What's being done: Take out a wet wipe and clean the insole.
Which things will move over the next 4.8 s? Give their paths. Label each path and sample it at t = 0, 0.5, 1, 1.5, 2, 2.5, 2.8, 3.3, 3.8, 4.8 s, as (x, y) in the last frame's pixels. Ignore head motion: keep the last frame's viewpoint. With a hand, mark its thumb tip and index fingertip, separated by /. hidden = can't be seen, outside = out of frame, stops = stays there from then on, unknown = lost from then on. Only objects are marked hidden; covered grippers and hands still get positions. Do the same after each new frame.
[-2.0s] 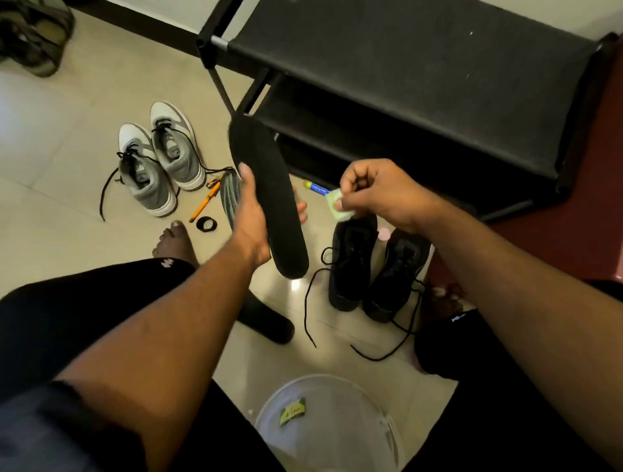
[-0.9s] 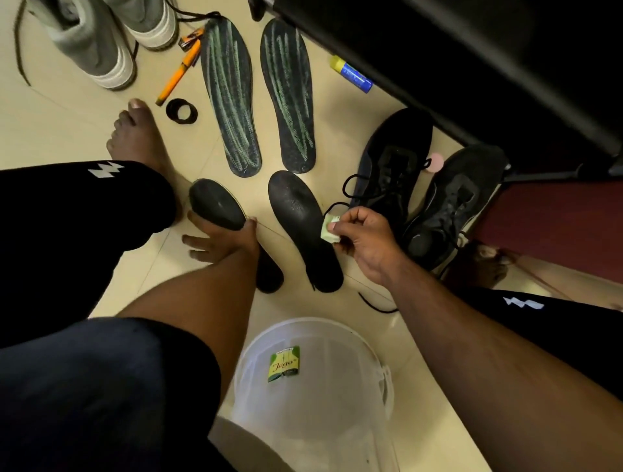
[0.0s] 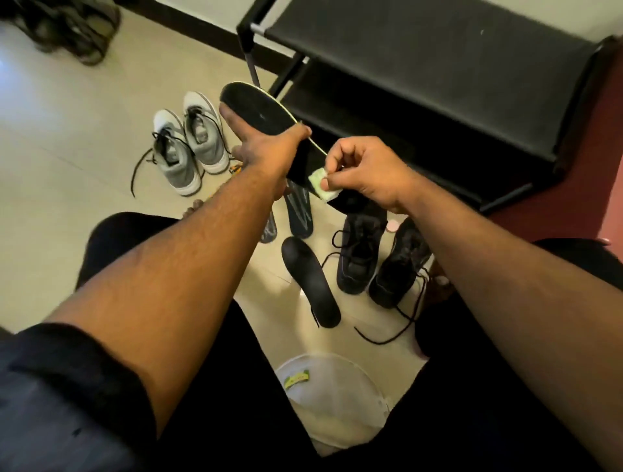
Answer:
black insole with yellow edge: (292, 146) (310, 100) (298, 92) (312, 84) (357, 57) (358, 65) (361, 52) (360, 57) (359, 65) (372, 57)
folded pale green wet wipe: (322, 185) (336, 147) (321, 134) (367, 80) (405, 64) (364, 91) (399, 76) (405, 73) (384, 78) (400, 75)
left hand: (308, 130)/(218, 110) (312, 74)/(228, 59) (260, 31)/(325, 57) (282, 29)/(346, 62) (343, 72)/(394, 112) (353, 87)/(388, 120) (351, 87)/(389, 132) (350, 86)/(386, 128) (348, 82)/(386, 121) (343, 79)/(384, 104)
right hand: (321, 189)/(327, 176) (336, 150)/(345, 133) (320, 140)/(326, 118) (366, 82)/(374, 58) (405, 65)/(409, 49) (363, 91)/(366, 77) (402, 75)/(405, 61) (406, 73)/(410, 58) (385, 80)/(386, 66) (399, 76)/(411, 60)

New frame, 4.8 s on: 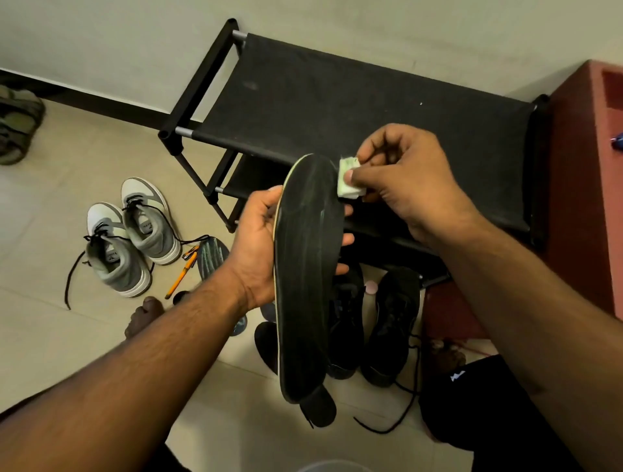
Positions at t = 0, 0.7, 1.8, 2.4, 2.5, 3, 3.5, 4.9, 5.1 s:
black insole with yellow edge: (308, 277) (317, 281) (312, 277) (301, 253) (302, 255) (266, 218) (307, 279) (297, 292) (303, 300)
folded pale green wet wipe: (349, 177) (310, 194) (331, 174) (326, 169) (325, 173) (290, 259) (316, 189) (319, 182) (314, 192)
left hand: (284, 190)/(337, 204) (284, 181)/(341, 197) (296, 186)/(337, 200) (284, 186)/(315, 181) (283, 191)/(324, 193) (219, 163)/(271, 160) (275, 184)/(335, 200) (255, 175)/(323, 198) (274, 181)/(334, 205)
right hand: (347, 178)/(358, 162) (312, 196)/(324, 181) (330, 174)/(346, 165) (321, 164)/(351, 163) (321, 167)/(350, 167) (285, 256)/(304, 244) (312, 182)/(343, 180) (316, 180)/(314, 170) (309, 194)/(302, 183)

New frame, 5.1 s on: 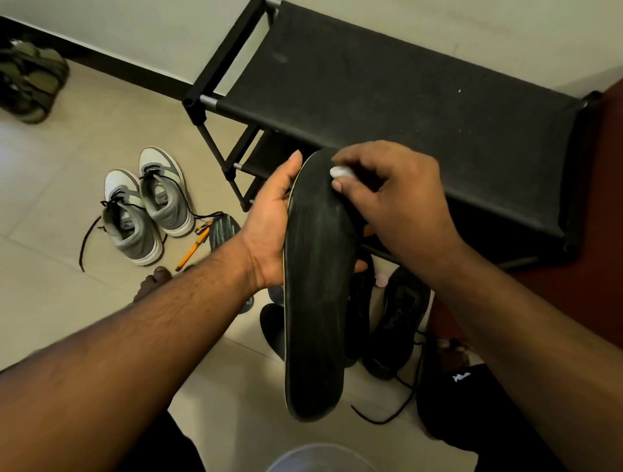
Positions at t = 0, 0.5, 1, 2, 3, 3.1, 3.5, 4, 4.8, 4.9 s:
black insole with yellow edge: (318, 284) (318, 282) (312, 277) (308, 299) (298, 282) (302, 281) (305, 276) (297, 251) (288, 239) (282, 232)
folded pale green wet wipe: (342, 173) (358, 159) (360, 165) (337, 200) (300, 266) (308, 262) (340, 193) (304, 253) (304, 237) (303, 241)
left hand: (300, 159)/(360, 190) (294, 155)/(353, 190) (294, 153)/(356, 190) (317, 170)/(368, 208) (298, 161)/(347, 200) (299, 161)/(352, 198) (302, 160)/(359, 192) (268, 142)/(335, 183) (238, 141)/(305, 167) (227, 140)/(297, 164)
right hand: (336, 174)/(331, 162) (358, 159)/(352, 153) (356, 172)/(351, 153) (334, 199)/(329, 192) (298, 266)/(292, 261) (306, 263)/(302, 256) (341, 192)/(334, 191) (308, 255)/(301, 250) (306, 236)/(296, 236) (303, 244)/(294, 241)

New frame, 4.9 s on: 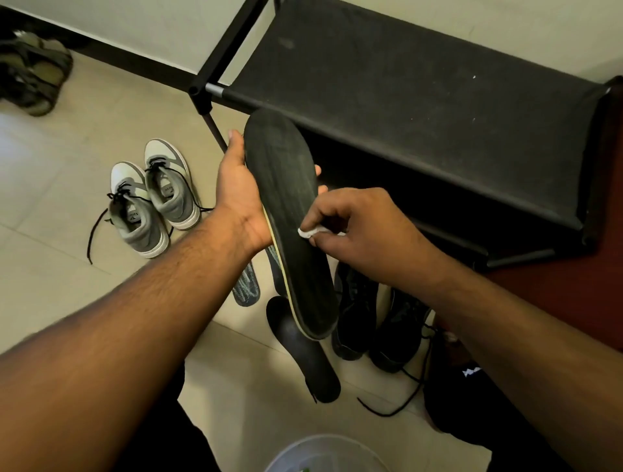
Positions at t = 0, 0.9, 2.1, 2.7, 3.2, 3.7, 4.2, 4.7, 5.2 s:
black insole with yellow edge: (290, 224) (302, 213) hidden hidden (310, 179) (340, 254) (320, 255) (286, 209) (250, 171)
folded pale green wet wipe: (312, 233) (328, 206) (315, 232) (302, 254) (322, 203) (360, 156) (306, 232) (311, 282) (328, 227)
left hand: (234, 129)/(305, 154) (251, 116)/(322, 139) unknown
right hand: (313, 236)/(303, 233) (325, 213)/(318, 204) (311, 234)/(306, 228) (298, 251)/(303, 238) (322, 198)/(329, 189) (360, 159)/(354, 146) (312, 228)/(313, 221) (309, 281)/(314, 269) (327, 232)/(338, 200)

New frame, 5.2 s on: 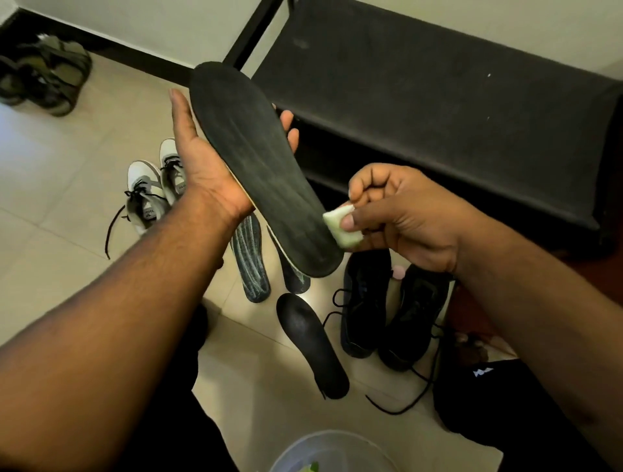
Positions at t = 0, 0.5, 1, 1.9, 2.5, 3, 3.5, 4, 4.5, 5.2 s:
black insole with yellow edge: (265, 170) (295, 149) (321, 168) (350, 201) (358, 202) (343, 180) (361, 196) (337, 175) (349, 186) (343, 186)
folded pale green wet wipe: (342, 226) (333, 242) (347, 255) (355, 196) (385, 163) (323, 256) (412, 138) (318, 277) (360, 213) (489, 99)
left hand: (190, 89)/(265, 99) (252, 116)/(327, 129) (285, 133)/(357, 156) (326, 150)/(393, 190) (336, 158)/(392, 201) (314, 139)/(377, 182) (342, 153)/(393, 194) (310, 131)/(360, 170) (326, 139)/(382, 178) (327, 139)/(379, 181)
right hand: (340, 230)/(351, 199) (333, 241)/(330, 221) (346, 250)/(340, 244) (363, 195)/(354, 195) (398, 160)/(385, 156) (329, 251)/(323, 254) (427, 136)/(414, 131) (324, 270)/(316, 271) (373, 209)/(365, 210) (495, 97)/(485, 73)

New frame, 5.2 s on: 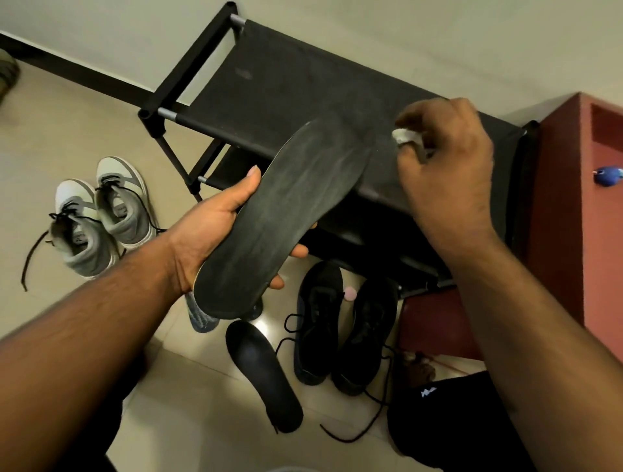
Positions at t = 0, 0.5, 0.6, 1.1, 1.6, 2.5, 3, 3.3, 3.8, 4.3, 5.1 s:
black insole with yellow edge: (276, 216) (274, 202) (269, 203) (274, 203) (244, 181) (234, 152) (231, 152) (229, 155) (225, 169) (283, 208) (272, 204)
folded pale green wet wipe: (407, 139) (304, 209) (280, 238) (302, 206) (232, 272) (302, 232) (291, 215) (286, 246) (288, 235) (294, 210) (261, 285)
left hand: (260, 170)/(311, 212) (247, 158)/(302, 196) (245, 158)/(299, 197) (248, 157)/(302, 193) (198, 141)/(270, 170) (199, 148)/(253, 154) (206, 138)/(259, 159) (203, 160)/(264, 163) (188, 150)/(255, 157) (260, 181)/(319, 197) (243, 166)/(301, 189)
right hand: (411, 138)/(402, 117) (312, 210)/(297, 203) (288, 235)/(272, 228) (308, 205)/(296, 196) (240, 271)/(228, 257) (297, 233)/(299, 216) (287, 215)/(295, 197) (283, 243)/(279, 242) (283, 247)/(274, 226) (292, 213)/(289, 207) (256, 290)/(249, 279)

